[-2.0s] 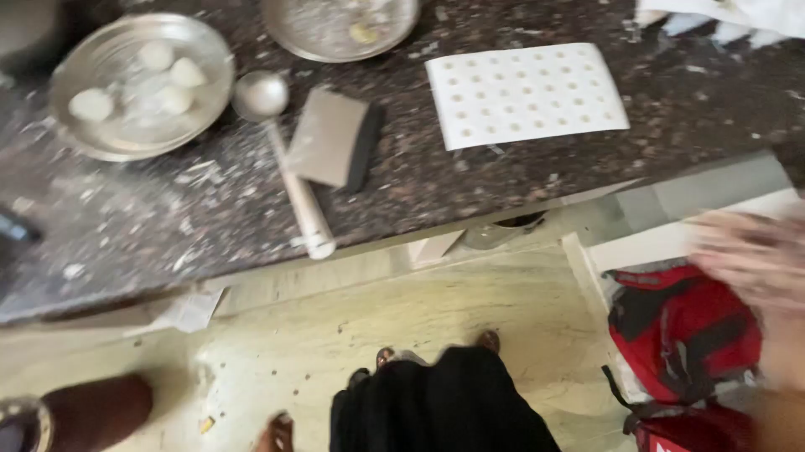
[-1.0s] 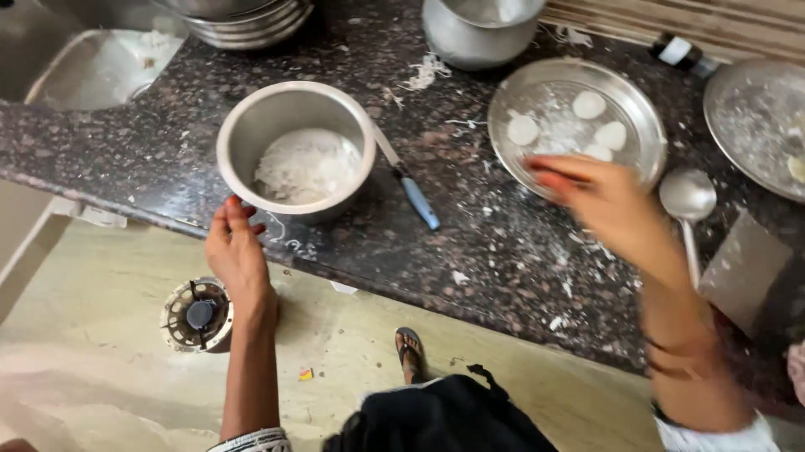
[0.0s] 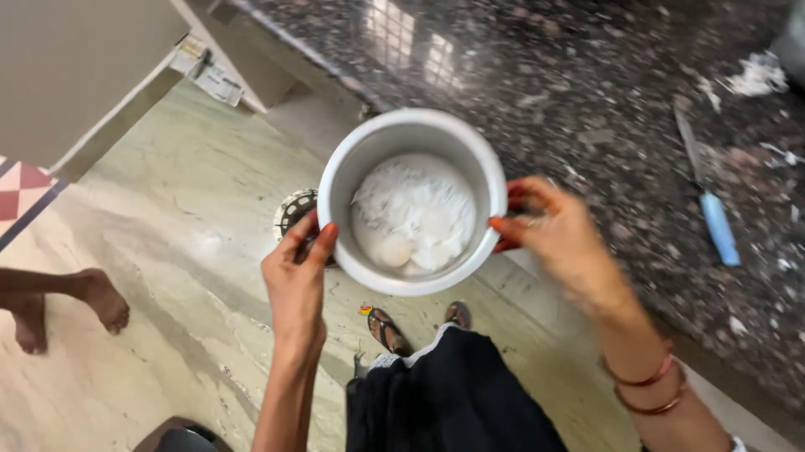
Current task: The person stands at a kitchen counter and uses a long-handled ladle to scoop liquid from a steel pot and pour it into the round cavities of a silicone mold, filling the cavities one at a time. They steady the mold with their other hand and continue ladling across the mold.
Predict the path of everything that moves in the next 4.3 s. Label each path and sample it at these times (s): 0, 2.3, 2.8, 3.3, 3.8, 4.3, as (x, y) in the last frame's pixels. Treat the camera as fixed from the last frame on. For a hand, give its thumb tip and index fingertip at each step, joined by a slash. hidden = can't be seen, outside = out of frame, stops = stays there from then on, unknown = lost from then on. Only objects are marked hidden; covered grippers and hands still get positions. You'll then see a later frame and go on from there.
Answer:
right hand: (495, 221)/(494, 194) outside outside outside outside outside

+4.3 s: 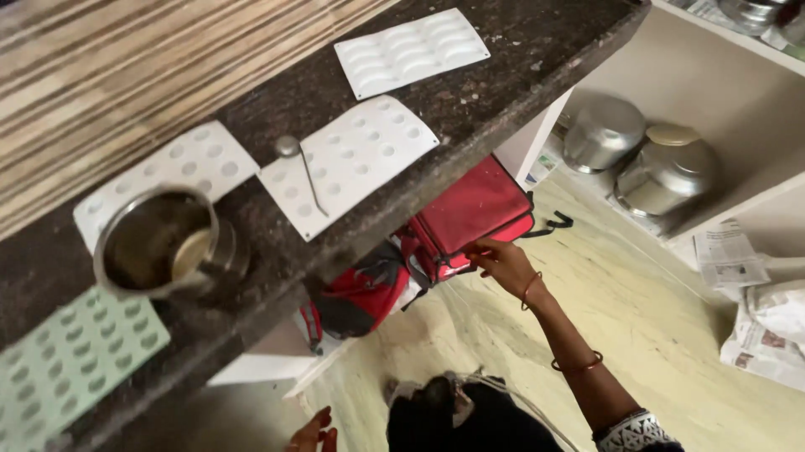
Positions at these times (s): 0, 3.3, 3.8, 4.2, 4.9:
left hand: (318, 428)/(317, 412) outside outside outside outside

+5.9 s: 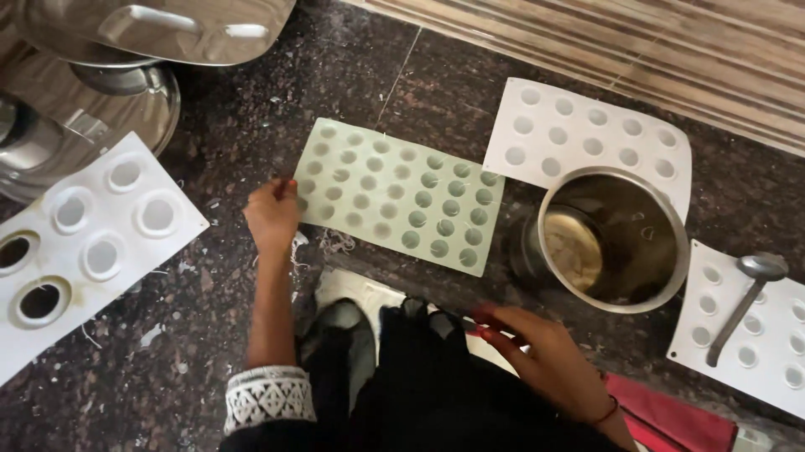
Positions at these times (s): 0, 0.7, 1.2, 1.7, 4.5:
small long-handled steel ladle: (743, 303) (743, 303) (775, 297) (690, 263) (632, 178)
left hand: (288, 183)/(282, 181) (244, 242)/(241, 228) (375, 252)/(372, 239) (398, 283)/(396, 263) (343, 252)/(342, 238)
right hand: (485, 336)/(478, 308) (763, 331)/(768, 326) (800, 345)/(803, 351) (800, 285)/outside (749, 161)/(757, 164)

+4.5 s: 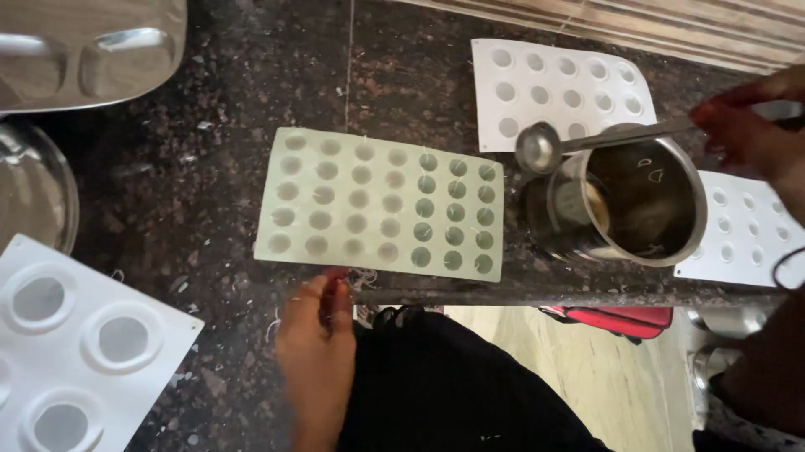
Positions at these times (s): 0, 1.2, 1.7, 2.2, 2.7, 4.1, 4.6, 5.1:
small long-handled steel ladle: (610, 138) (485, 141) (480, 143) (466, 148) (458, 156) (638, 144) (673, 194) (630, 193)
left hand: (340, 292)/(332, 276) (412, 304)/(416, 298) (428, 299)/(431, 290) (433, 299)/(433, 289) (435, 300)/(435, 290) (427, 288)/(428, 283) (439, 282)/(433, 284) (433, 289)/(429, 283)
right hand: (731, 113)/(732, 114) (515, 128)/(523, 127) (505, 137)/(514, 131) (488, 149)/(497, 144) (476, 168)/(483, 162) (727, 154)/(734, 149) (733, 191)/(746, 187) (651, 203)/(660, 190)

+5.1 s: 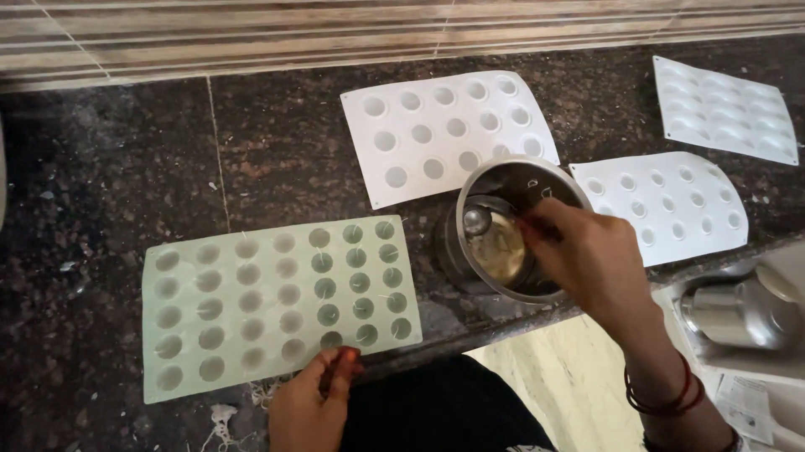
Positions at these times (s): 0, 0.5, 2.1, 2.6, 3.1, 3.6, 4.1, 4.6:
small long-handled steel ladle: (506, 223) (517, 219) hidden hidden (483, 184) (367, 228) (350, 228) (346, 231)
left hand: (352, 359)/(350, 349) (355, 356)/(351, 348) (356, 367)/(348, 353) (339, 371)/(335, 360) (323, 371)/(324, 366) (320, 371)/(320, 366) (324, 366)/(329, 360) (330, 356)/(339, 345)
right hand: (525, 230)/(531, 215) (553, 222)/(556, 208) unknown

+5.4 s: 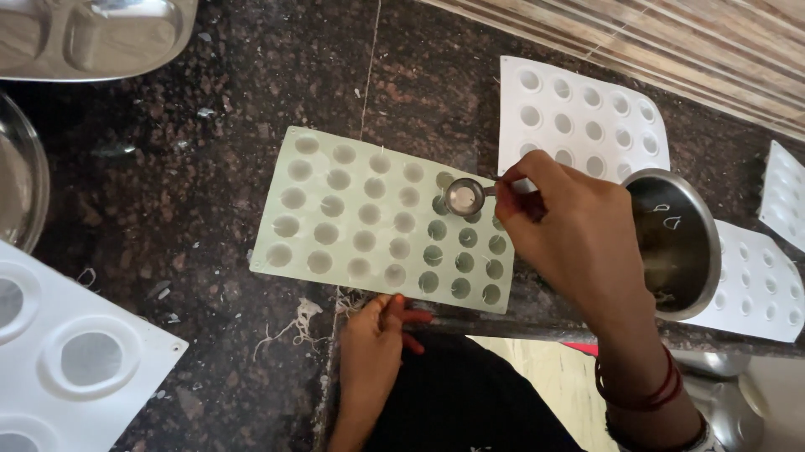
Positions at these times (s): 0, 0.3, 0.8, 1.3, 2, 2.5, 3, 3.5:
small long-handled steel ladle: (484, 193) (480, 192) (477, 194) (475, 198) (571, 189) (729, 234) (658, 232) (655, 233)
left hand: (398, 301)/(414, 297) (400, 299)/(415, 296) (402, 298)/(416, 295) (401, 297)/(415, 297) (396, 297)/(411, 293) (388, 296)/(397, 302) (383, 296)/(389, 299) (385, 296)/(390, 297)
right hand: (501, 191)/(516, 182) (493, 195)/(508, 188) (483, 200)/(501, 192) (476, 207)/(490, 199) (641, 188)/(652, 179) outside (685, 239)/(695, 224) (691, 243)/(700, 229)

